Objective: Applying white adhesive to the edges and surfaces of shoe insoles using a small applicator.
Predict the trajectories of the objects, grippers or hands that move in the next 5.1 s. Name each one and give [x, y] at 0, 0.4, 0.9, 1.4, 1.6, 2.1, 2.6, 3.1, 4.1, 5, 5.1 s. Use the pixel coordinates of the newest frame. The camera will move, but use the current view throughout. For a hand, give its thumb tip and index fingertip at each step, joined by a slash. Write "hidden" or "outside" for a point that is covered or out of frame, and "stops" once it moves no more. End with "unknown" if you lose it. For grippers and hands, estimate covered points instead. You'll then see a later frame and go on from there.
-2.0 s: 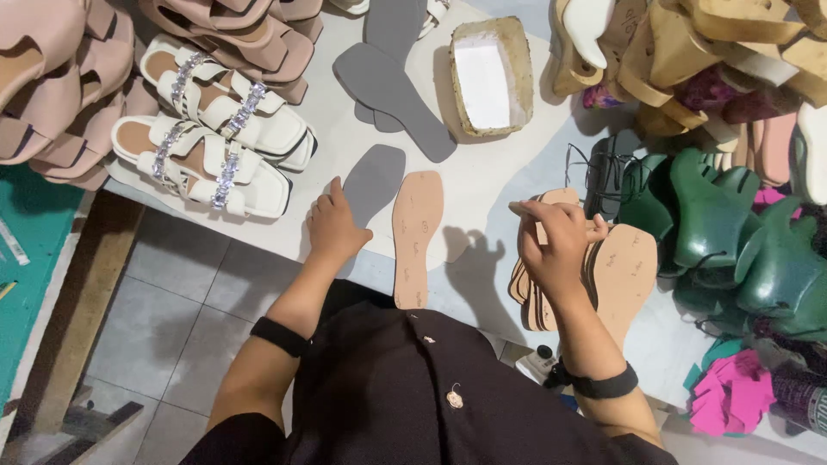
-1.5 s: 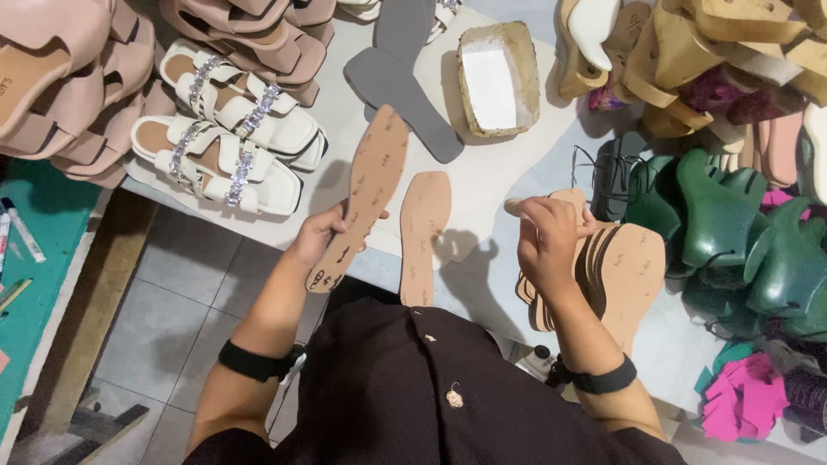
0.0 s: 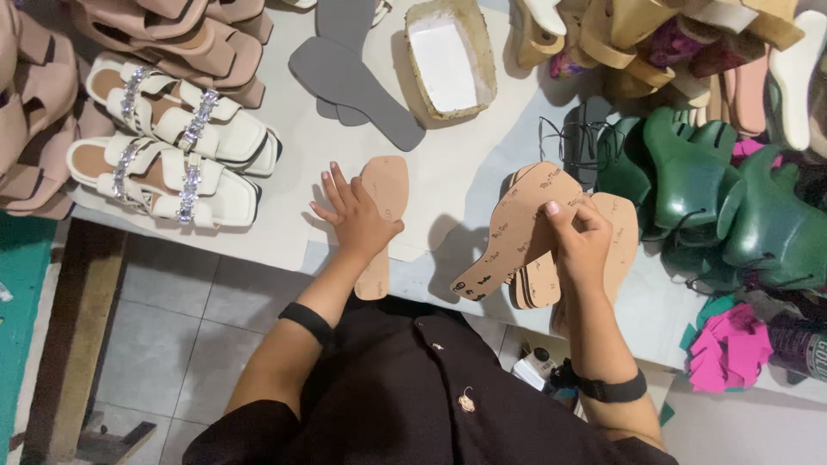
tan insole with black markings and gray back: [514, 232] [489, 221] [477, 224] [461, 220] [449, 217] [370, 180] [348, 144] [352, 139] [413, 186] [416, 197] [419, 197]
plain tan insole: [380, 222] [322, 201] [325, 197] [303, 200] stops
small round glue applicator: hidden hidden hidden hidden hidden [500, 112] [446, 44] [437, 56] [462, 126] [456, 155] [462, 152]
left hand: [396, 225]/[354, 181] [338, 208]/[298, 156] [340, 203]/[300, 152] [399, 215]/[354, 158] [439, 238]/[419, 187] [372, 177]/[336, 137] [336, 132]/[335, 127] [342, 128]/[342, 119] [407, 162]/[402, 154] [412, 201]/[422, 189] [415, 204]/[422, 189]
right hand: [552, 206]/[545, 209] [516, 197]/[510, 197] [503, 199]/[498, 197] [484, 199]/[484, 194] [470, 204]/[469, 194] [505, 121]/[502, 107] [453, 59]/[438, 55] [444, 75]/[434, 65] [477, 138]/[456, 143] [454, 168]/[443, 169] [461, 167]/[447, 165]

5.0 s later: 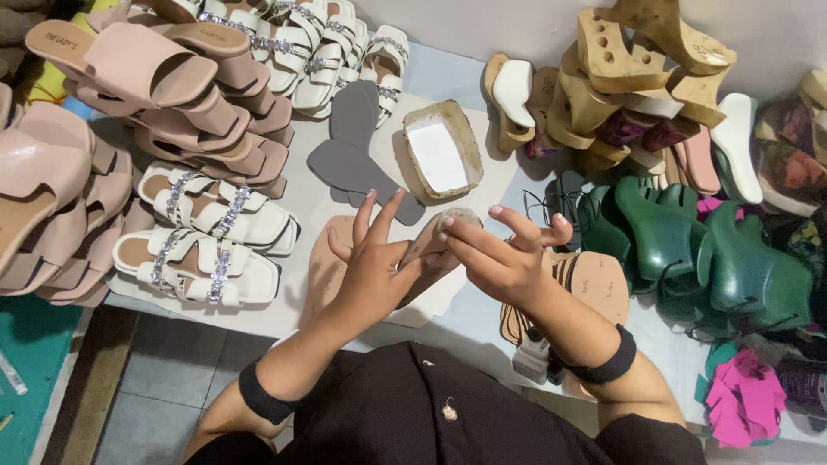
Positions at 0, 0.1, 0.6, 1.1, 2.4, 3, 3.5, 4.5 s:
tan insole with black markings and gray back: [426, 258] [429, 258] [430, 262] [433, 262] [437, 249] [451, 287] [469, 296] [422, 225]
small round glue applicator: [457, 222] [461, 219] [458, 227] [470, 207] [493, 196] [525, 247] [525, 266] [461, 270]
left hand: [423, 261]/[431, 251] [426, 264]/[431, 251] [419, 266]/[424, 262] [440, 260]/[436, 255] [444, 247]/[439, 241] [453, 280]/[454, 264] [473, 277]/[469, 262] [405, 230]/[415, 223]
right hand: [456, 233]/[448, 234] [462, 231]/[451, 230] [449, 247]/[449, 241] [473, 229]/[464, 220] [500, 206]/[479, 204] [534, 261]/[510, 257] [538, 281]/[519, 279] [468, 280]/[453, 278]

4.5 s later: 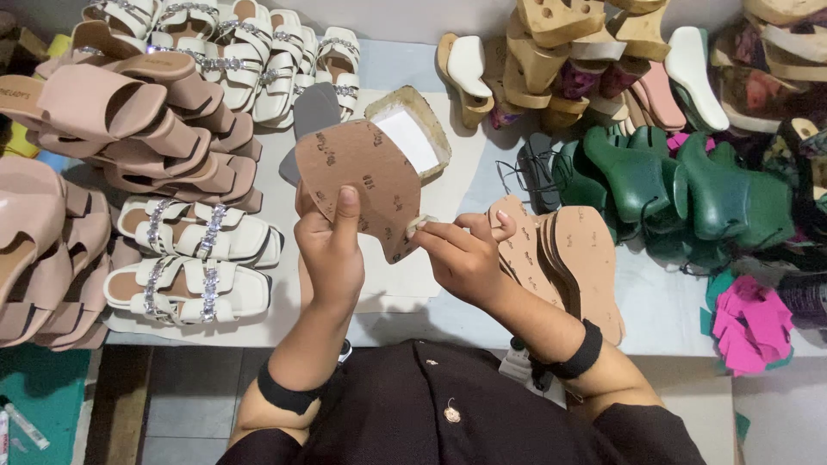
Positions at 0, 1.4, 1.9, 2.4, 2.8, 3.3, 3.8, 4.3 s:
tan insole with black markings and gray back: [368, 187] [355, 173] [327, 163] [313, 173] [302, 196] [381, 236] [360, 224] [334, 222]
small round glue applicator: [420, 229] [417, 206] [425, 191] [433, 177] [416, 184] [407, 199] [419, 146] [399, 159]
left hand: [349, 193]/[363, 188] [343, 178]/[327, 153] [297, 175]/[303, 157] [281, 189]/[296, 174] [260, 196]/[194, 184] [404, 255]/[393, 218] [369, 229]/[359, 223] [343, 216]/[331, 214]
right hand: [430, 238]/[413, 237] [433, 213]/[413, 215] [435, 216]/[422, 215] [428, 209]/[429, 181] [409, 210]/[412, 200] [399, 231]/[403, 214] [425, 158]/[415, 153] [406, 158]/[395, 159]

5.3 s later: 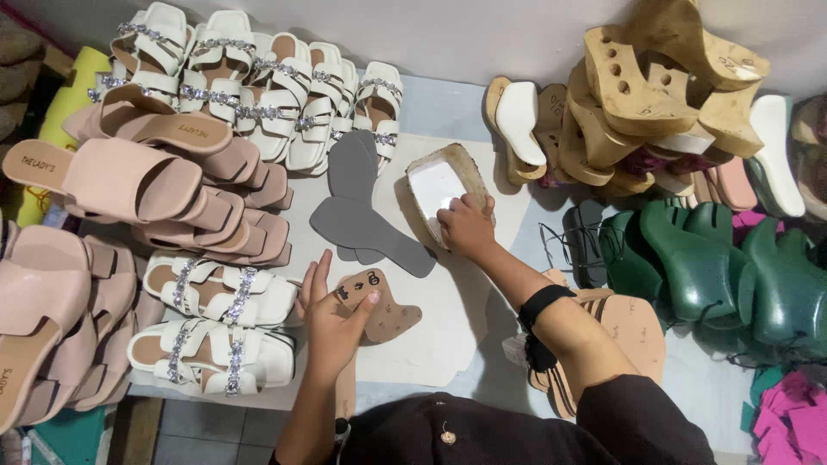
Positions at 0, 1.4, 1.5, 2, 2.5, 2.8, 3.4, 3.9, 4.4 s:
tan insole with black markings and gray back: [377, 307] [424, 355] [423, 354] [419, 352] [420, 354] [424, 351] [429, 335] [428, 342] [406, 317]
small round glue applicator: [446, 217] [447, 338] [447, 334] [486, 315] [448, 311] [457, 312] [454, 294] [457, 303] [441, 330]
left hand: [377, 298]/[367, 291] [444, 353]/[436, 348] [443, 348]/[435, 347] [434, 334]/[419, 333] [433, 332]/[427, 326] [429, 326]/[427, 314] [427, 310]/[425, 294] [427, 302]/[427, 290] [407, 300]/[404, 291]
right hand: [446, 225]/[442, 223] [441, 353]/[435, 346] [438, 355]/[432, 346] [484, 325]/[476, 321] [464, 324]/[446, 324] [471, 321]/[447, 323] [477, 306]/[455, 306] [479, 316]/[451, 310] [459, 340]/[437, 339]

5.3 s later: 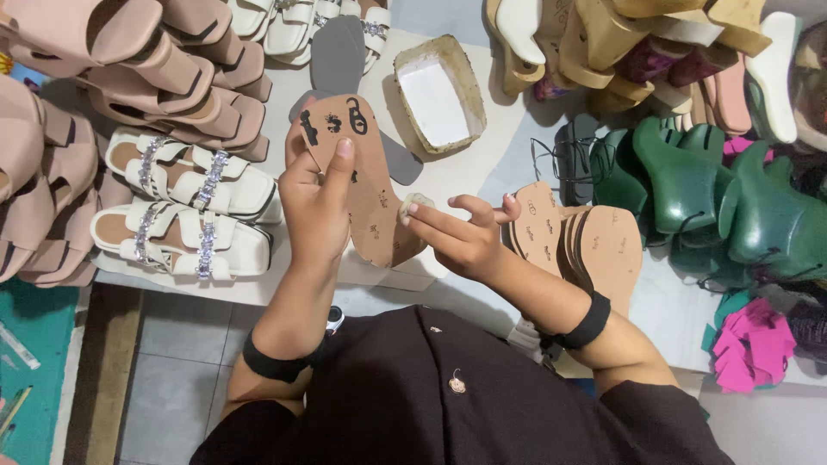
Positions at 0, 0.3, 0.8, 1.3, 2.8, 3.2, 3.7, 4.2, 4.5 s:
tan insole with black markings and gray back: [366, 181] [352, 176] [321, 163] [318, 157] [269, 295] [288, 294] [368, 247] [364, 239] [359, 241]
small round glue applicator: [415, 207] [421, 210] [453, 216] [438, 222] hidden [443, 248] stops
left hand: [347, 144]/[361, 140] [329, 139]/[349, 142] [258, 120]/[277, 109] [247, 126]/[266, 117] [250, 282]/[239, 255] [294, 293]/[280, 267] [339, 295]/[302, 283] [337, 285]/[302, 278] [331, 284]/[298, 277]
right hand: [431, 221]/[409, 212] [439, 222]/[416, 218] [463, 227]/[448, 227] [451, 229]/[433, 225] [359, 297]/[357, 229] [340, 289]/[330, 246] [403, 243]/[376, 243] [392, 247]/[369, 245] [383, 244]/[362, 249]

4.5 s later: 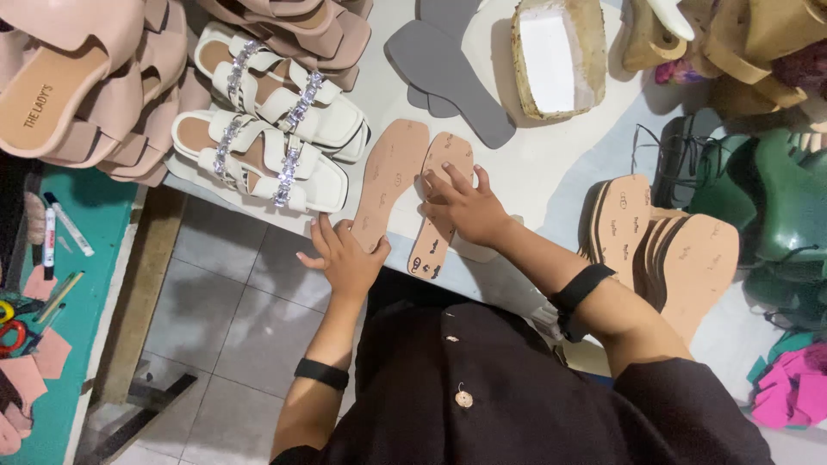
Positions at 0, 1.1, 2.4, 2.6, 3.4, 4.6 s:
tan insole with black markings and gray back: [439, 207] [440, 204] [437, 190] stops
tan insole with printed logos: [622, 232] [622, 232] [622, 232] [619, 256] [633, 216] [363, 228]
left hand: [383, 241]/[350, 227] [384, 242]/[349, 225] [584, 232]/[612, 215] [584, 218]/[619, 205] [618, 197]/[598, 173] [376, 239]/[379, 233]
right hand: [450, 211]/[425, 211] [446, 215]/[422, 207] [601, 305]/[637, 298] [585, 311]/[634, 298] [613, 308]/[672, 283] [515, 235]/[512, 217]

